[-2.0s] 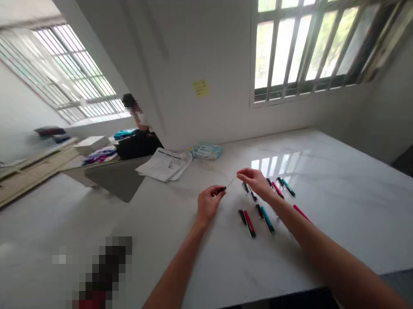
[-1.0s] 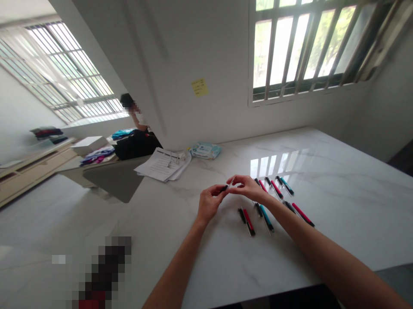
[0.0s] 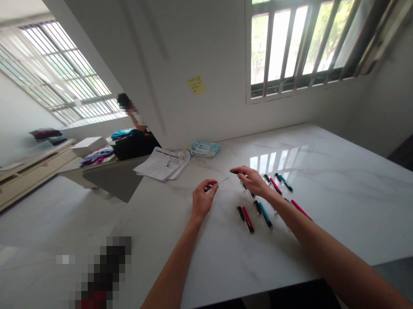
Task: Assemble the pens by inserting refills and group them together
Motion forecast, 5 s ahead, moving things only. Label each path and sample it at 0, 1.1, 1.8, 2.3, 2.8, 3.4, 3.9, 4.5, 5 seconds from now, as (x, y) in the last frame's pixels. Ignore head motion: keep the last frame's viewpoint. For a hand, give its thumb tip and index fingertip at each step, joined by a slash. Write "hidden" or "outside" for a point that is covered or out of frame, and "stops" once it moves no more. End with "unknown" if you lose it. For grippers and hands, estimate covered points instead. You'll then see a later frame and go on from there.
white pen with black ends: (210, 186) (212, 187) (216, 190) (217, 188) (217, 189) (218, 188) (217, 188) (215, 183) (219, 184)
black pen grip section: (235, 172) (234, 177) (228, 184) (227, 183) (226, 185) (227, 185) (226, 187) (218, 192) hidden
left hand: (217, 185)/(217, 183) (217, 186)/(218, 184) (222, 189)/(222, 187) (221, 189)/(222, 184) (221, 189)/(222, 186) (222, 189)/(223, 186) (221, 189)/(222, 187) (215, 189)/(220, 187) (221, 192)/(222, 190)
right hand: (238, 173)/(230, 171) (237, 178)/(233, 176) (232, 185)/(230, 182) (230, 186)/(229, 181) (230, 182)/(231, 184) (229, 183)/(232, 186) (228, 187)/(230, 187) (223, 200)/(220, 200) (227, 194)/(221, 195)

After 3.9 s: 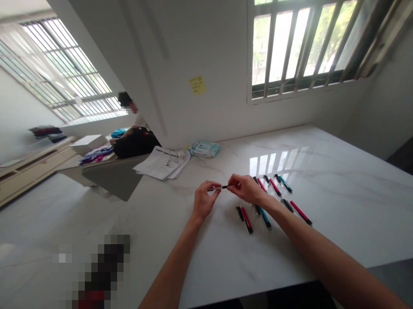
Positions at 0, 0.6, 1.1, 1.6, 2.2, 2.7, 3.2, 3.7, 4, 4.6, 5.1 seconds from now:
white pen with black ends: (217, 188) (215, 183) (219, 184) (214, 184) (206, 185) (206, 181) stops
black pen grip section: (225, 187) (218, 191) hidden hidden hidden hidden hidden hidden hidden hidden hidden
black pen grip section: (243, 183) (243, 183) (243, 183) (243, 183) (244, 183) (233, 179) (219, 186) (223, 187) stops
left hand: (220, 188)/(222, 186) (215, 189)/(220, 186) (221, 191)/(222, 190) (213, 188)/(214, 182) (205, 191)/(206, 182) (221, 185)/(218, 178) (225, 190)/(220, 186) (226, 190)/(225, 188) stops
right hand: (227, 187)/(229, 187) (222, 200)/(219, 200) (226, 194)/(221, 195) (243, 188)/(234, 170) (246, 190)/(236, 173) (236, 186)/(225, 168) (237, 179)/(233, 177) (244, 178)/(241, 178) (242, 178)/(239, 179) (228, 185)/(227, 183) (229, 185)/(227, 184)

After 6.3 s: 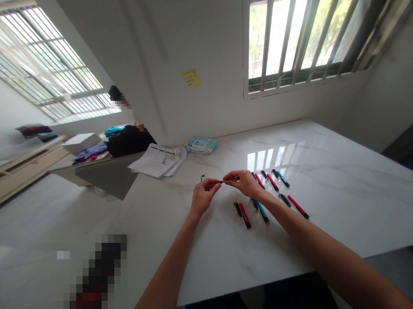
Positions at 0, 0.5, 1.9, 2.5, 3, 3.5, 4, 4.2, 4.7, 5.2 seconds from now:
white pen with black ends: hidden hidden hidden hidden hidden (248, 185) (245, 180) (222, 183) (219, 188) (220, 189)
black pen grip section: (219, 182) (219, 181) (218, 181) (218, 182) (217, 183) (212, 177) (208, 178) (212, 179) stops
left hand: (221, 184)/(220, 182) (222, 185)/(220, 182) (221, 183)/(220, 182) (221, 185)/(220, 182) (221, 184)/(220, 181) (213, 180)/(210, 176) (215, 178)/(215, 180) (219, 180)/(219, 182) stops
right hand: (225, 182)/(223, 180) (225, 182)/(223, 179) (223, 180)/(223, 181) (225, 181)/(225, 187) (223, 181)/(224, 189) (247, 183)/(236, 166) (244, 189)/(234, 171) (225, 191)/(216, 167) (235, 183)/(231, 181) (238, 182)/(237, 183)

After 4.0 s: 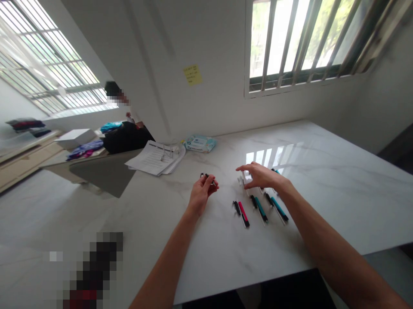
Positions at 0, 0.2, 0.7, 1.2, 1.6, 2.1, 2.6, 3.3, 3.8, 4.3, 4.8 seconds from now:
white pen with black ends: (245, 180) (222, 182) (219, 188) (219, 188) (223, 192) (224, 192) (221, 189) (221, 189) (223, 191) (222, 187) (218, 187)
black pen grip section: (208, 177) (212, 178) (211, 179) (212, 179) (220, 183) (221, 183) (216, 180) (217, 180) (220, 183) (218, 181) (217, 182)
thin pen refill: hidden hidden (247, 191) (247, 191) (247, 191) (247, 191) (247, 191) (241, 177) (235, 164) (223, 170) (224, 172)
left hand: (215, 177)/(215, 179) (219, 180)/(219, 182) (218, 179)/(218, 180) (218, 179)/(220, 181) (226, 186)/(227, 185) (227, 186)/(227, 185) (222, 182)/(222, 179) (224, 183)/(223, 181) (226, 185)/(226, 183) (223, 183)/(223, 180) (221, 182)/(221, 180)
right hand: (244, 189)/(234, 170) (225, 190)/(216, 166) (235, 182)/(230, 180) (237, 182)/(236, 183) (226, 175)/(223, 173) (224, 178)/(223, 177) (245, 182)/(242, 178) (247, 177)/(243, 175) (236, 160)/(233, 163) (233, 175)/(231, 174) (236, 180)/(231, 179)

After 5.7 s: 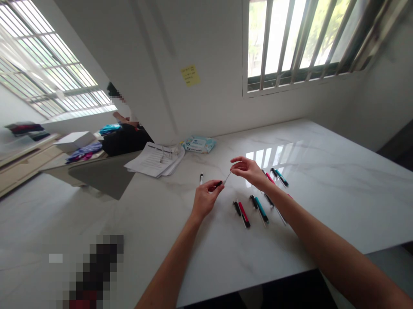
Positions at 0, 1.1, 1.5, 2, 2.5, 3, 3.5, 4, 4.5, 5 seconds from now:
white pen with black ends: (218, 187) (217, 187) (209, 183) (210, 185) (213, 186) stops
black pen grip section: (219, 184) (243, 159) (237, 163) (235, 169) (226, 178) (226, 179) stops
left hand: (225, 186)/(223, 183) (224, 185)/(221, 182) (216, 182)/(215, 180) (216, 183)/(215, 181) (219, 184)/(219, 181) (218, 185)/(219, 181) (218, 185)/(220, 182) (219, 186)/(219, 182) stops
right hand: (232, 171)/(231, 163) (244, 155)/(240, 153) (240, 164)/(237, 161) (237, 168)/(234, 167) (231, 177)/(226, 175) (230, 178)/(229, 176) (229, 177)/(230, 181) (229, 180)/(229, 178) stops

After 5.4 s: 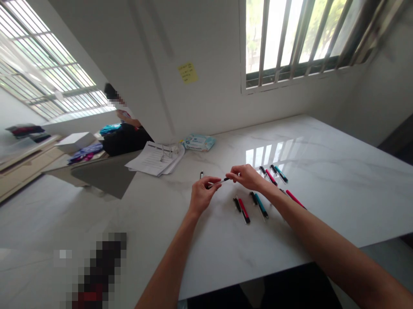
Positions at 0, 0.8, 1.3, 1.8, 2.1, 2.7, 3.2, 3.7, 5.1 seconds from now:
white pen with black ends: (216, 184) (217, 186) (209, 191) (213, 180) (203, 183) stops
black pen grip section: (226, 179) (227, 182) (219, 193) (213, 194) (210, 194) (205, 195) hidden hidden hidden
black pen grip section: hidden hidden (251, 173) (251, 173) (251, 173) (251, 173) (251, 173) (251, 173) (229, 185)
left hand: (221, 184)/(221, 180) (222, 186)/(223, 184) (199, 174)/(202, 168) (193, 178)/(194, 175) (198, 183)/(200, 180) (203, 180)/(206, 177) (210, 179)/(213, 176) (213, 180)/(217, 178) (233, 185)/(229, 185)
right hand: (226, 177)/(230, 179) (228, 178)/(232, 183) (221, 196)/(217, 192) (216, 189)/(215, 181) (205, 192)/(206, 187) (254, 170)/(241, 158) (258, 176)/(244, 161) (256, 175)/(245, 165) (249, 167)/(244, 165)

